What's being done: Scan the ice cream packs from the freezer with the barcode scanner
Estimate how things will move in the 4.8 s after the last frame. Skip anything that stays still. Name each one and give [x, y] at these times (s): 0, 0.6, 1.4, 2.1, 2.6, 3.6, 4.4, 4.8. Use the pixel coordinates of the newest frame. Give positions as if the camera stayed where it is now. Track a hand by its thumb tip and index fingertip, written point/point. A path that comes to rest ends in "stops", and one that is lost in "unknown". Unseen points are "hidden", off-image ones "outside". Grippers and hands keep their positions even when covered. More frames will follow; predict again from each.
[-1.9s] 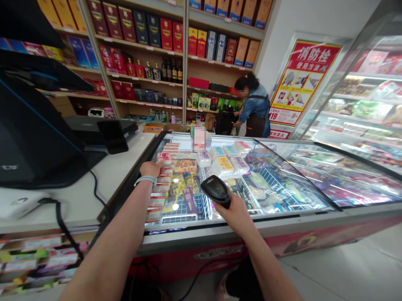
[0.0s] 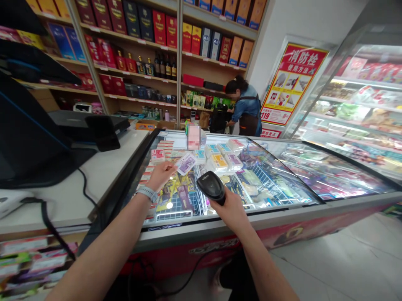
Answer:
clear pack with purple label: [186, 164] [187, 164] [169, 158] [157, 155] stops
clear pack with blue label: [200, 155] [200, 155] [200, 155] [200, 155] [200, 155] [198, 156] [185, 160] [184, 160]
right hand: [212, 199]/[213, 193] [209, 199]/[211, 193] [209, 200]/[210, 193] [211, 202]/[212, 197] [214, 202]/[215, 197] [217, 202]/[217, 198] [208, 193]/[210, 190] [208, 191]/[210, 187]

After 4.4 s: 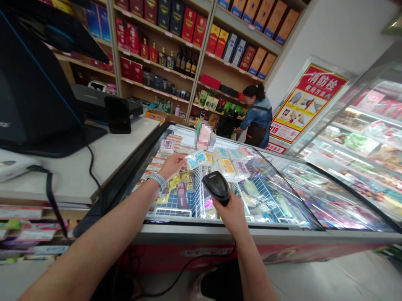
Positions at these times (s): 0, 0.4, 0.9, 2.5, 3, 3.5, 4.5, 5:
black handheld barcode scanner: [217, 186] [217, 185] [217, 185] [232, 201] [233, 201] [231, 201] [219, 180] [218, 181]
clear pack with blue label: [197, 159] [196, 159] [195, 158] [169, 143] stops
clear pack with yellow label: [207, 157] [207, 157] [207, 157] [207, 157] [201, 157] [194, 158] stops
left hand: [188, 161]/[187, 163] [188, 161]/[186, 162] [188, 161]/[186, 163] [199, 160]/[193, 165] unknown
right hand: [215, 197]/[216, 194] [215, 195]/[217, 191] [215, 195]/[217, 193] [232, 204]/[224, 204] [233, 204]/[225, 204] [231, 205]/[222, 205] [217, 190]/[218, 188] [216, 191]/[217, 191]

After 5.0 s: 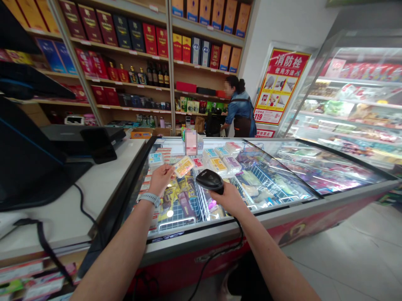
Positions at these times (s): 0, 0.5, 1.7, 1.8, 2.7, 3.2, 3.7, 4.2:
black handheld barcode scanner: [210, 181] [216, 182] [228, 196] [229, 196] [230, 197] [229, 197] [221, 187] [210, 180]
clear pack with yellow label: [183, 166] [177, 163] [156, 157] stops
clear pack with red label: [198, 162] [198, 162] [198, 162] [198, 162] [198, 162] [190, 165] [188, 167] [186, 164]
left hand: [176, 169]/[175, 170] [170, 165]/[168, 169] [170, 163]/[168, 170] [177, 165]/[174, 171] unknown
right hand: [210, 192]/[211, 191] [212, 190]/[215, 195] [226, 200]/[222, 201] [226, 200]/[222, 201] [228, 201]/[222, 202] [228, 201]/[221, 202] [218, 196]/[220, 199] [208, 189]/[212, 193]

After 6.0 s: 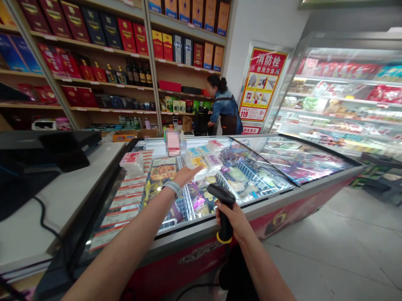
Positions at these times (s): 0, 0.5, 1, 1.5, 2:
black handheld barcode scanner: [222, 197] [223, 200] [197, 189] stops
clear pack with yellow label: [198, 162] [190, 166] [172, 171] stops
left hand: [202, 167]/[194, 176] [187, 168]/[183, 175] [163, 173]/[164, 176] stops
right hand: [217, 202]/[216, 206] [217, 204]/[218, 212] [197, 201]/[198, 199] stops

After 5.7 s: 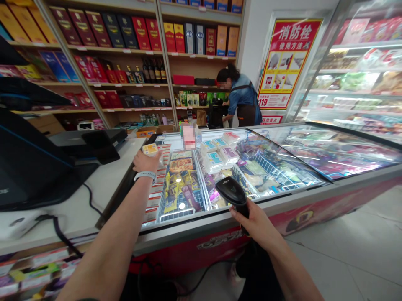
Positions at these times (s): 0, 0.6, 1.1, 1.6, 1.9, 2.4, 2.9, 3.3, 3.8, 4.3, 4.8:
black handheld barcode scanner: [232, 194] [232, 195] [235, 194] [243, 194] [234, 192] [204, 180] [202, 181] [202, 181] [204, 183] [207, 184] [209, 184]
clear pack with blue label: [214, 158] [214, 158] [214, 158] [214, 158] [198, 164] [183, 165] [182, 165] [183, 165] [168, 155] [148, 148] [149, 147]
left hand: [163, 152]/[146, 152] [161, 154]/[144, 148] [186, 155]/[177, 151] unknown
right hand: [232, 210]/[231, 205] [232, 210]/[231, 205] [235, 210]/[234, 205] [243, 211]/[242, 206] [235, 207]/[234, 201] [207, 196]/[207, 190] [206, 197]/[207, 192] [205, 198]/[206, 190] [207, 198]/[208, 193] [210, 200]/[209, 193] [212, 201]/[211, 195]

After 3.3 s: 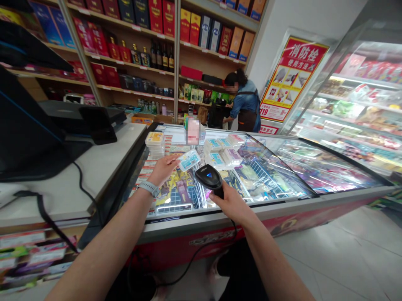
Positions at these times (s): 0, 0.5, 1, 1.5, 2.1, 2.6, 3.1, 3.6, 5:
black handheld barcode scanner: [209, 178] [211, 180] [214, 182] [215, 182] [219, 185] [225, 187] [239, 192] [236, 192] [244, 195]
clear pack with blue label: [189, 160] [176, 147] [155, 136] [155, 135] [156, 135] [167, 134] [179, 144] [188, 152] [159, 135]
left hand: [183, 161]/[184, 158] [169, 151]/[169, 149] [148, 135]/[148, 139] unknown
right hand: [211, 195]/[211, 187] [213, 196]/[213, 190] [216, 198]/[215, 191] [217, 199]/[216, 193] [221, 201]/[220, 197] [226, 203]/[226, 198] [238, 207]/[237, 203] [236, 209]/[235, 205] [245, 212]/[243, 207]

